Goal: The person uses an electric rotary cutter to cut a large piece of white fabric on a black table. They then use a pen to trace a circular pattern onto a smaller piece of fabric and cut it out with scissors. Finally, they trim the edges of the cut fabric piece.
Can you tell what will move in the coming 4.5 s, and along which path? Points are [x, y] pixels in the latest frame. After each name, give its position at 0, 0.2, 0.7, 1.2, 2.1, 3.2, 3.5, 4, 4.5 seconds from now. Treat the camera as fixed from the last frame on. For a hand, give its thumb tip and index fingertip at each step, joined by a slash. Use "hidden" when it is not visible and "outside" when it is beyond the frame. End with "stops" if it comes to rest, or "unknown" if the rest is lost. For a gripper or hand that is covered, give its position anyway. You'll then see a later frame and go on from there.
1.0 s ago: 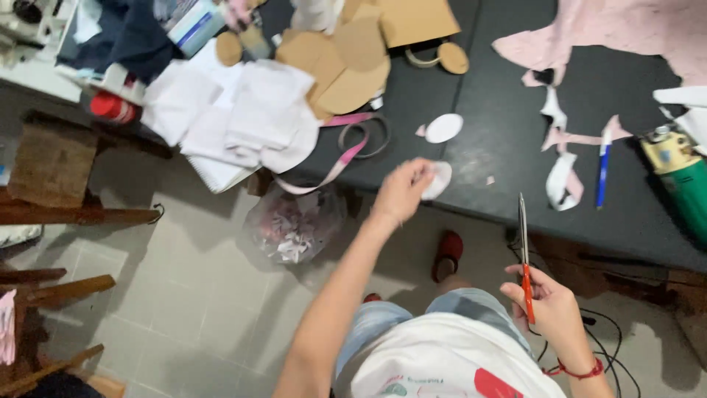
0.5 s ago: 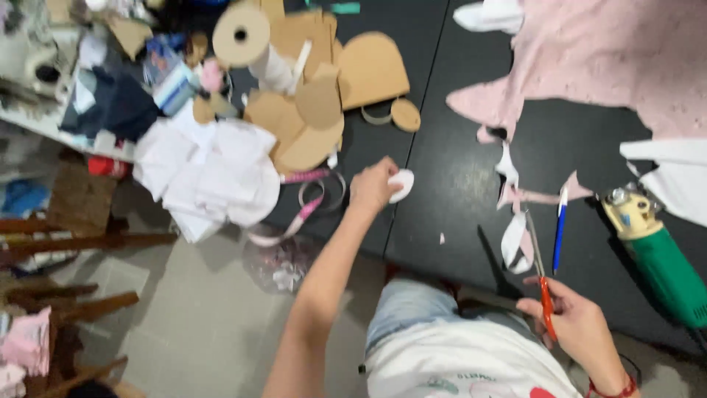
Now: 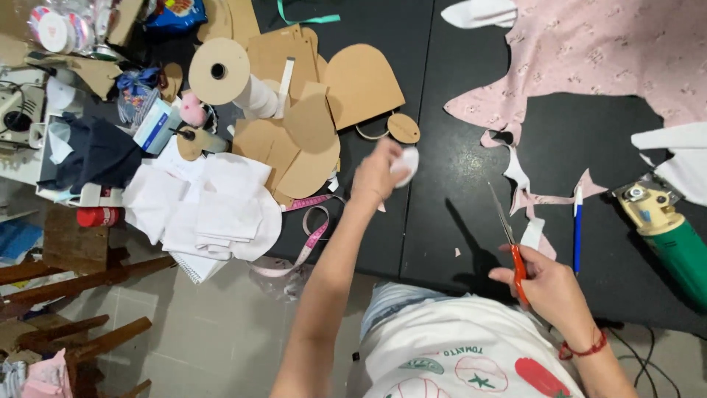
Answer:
orange-handled scissors: [514, 245] [499, 238] [454, 213] [432, 205] [415, 199] stops
small white fabric ovals: [405, 166] [401, 155] [328, 198] [319, 228] [193, 257] [241, 184] [227, 159] [201, 161] [243, 177]
rounded white fabric piece: [263, 232] [263, 232] [263, 232] [263, 232] hidden [259, 221] [298, 187] [273, 207] [254, 227]
left hand: [406, 172]/[395, 158] [403, 157]/[382, 144] [323, 203]/[322, 201] [317, 235]/[308, 240] [164, 240]/[161, 242] [209, 186]/[201, 186] [252, 206]/[241, 198] [228, 194]/[227, 191] [212, 184]/[192, 184]
right hand: [493, 273]/[496, 255] [486, 265]/[492, 244] [464, 242]/[465, 220] [438, 232]/[438, 208] [190, 256]/[193, 250] [241, 187]/[242, 183] [225, 158]/[229, 156] [201, 157]/[200, 152] [242, 174]/[245, 168]

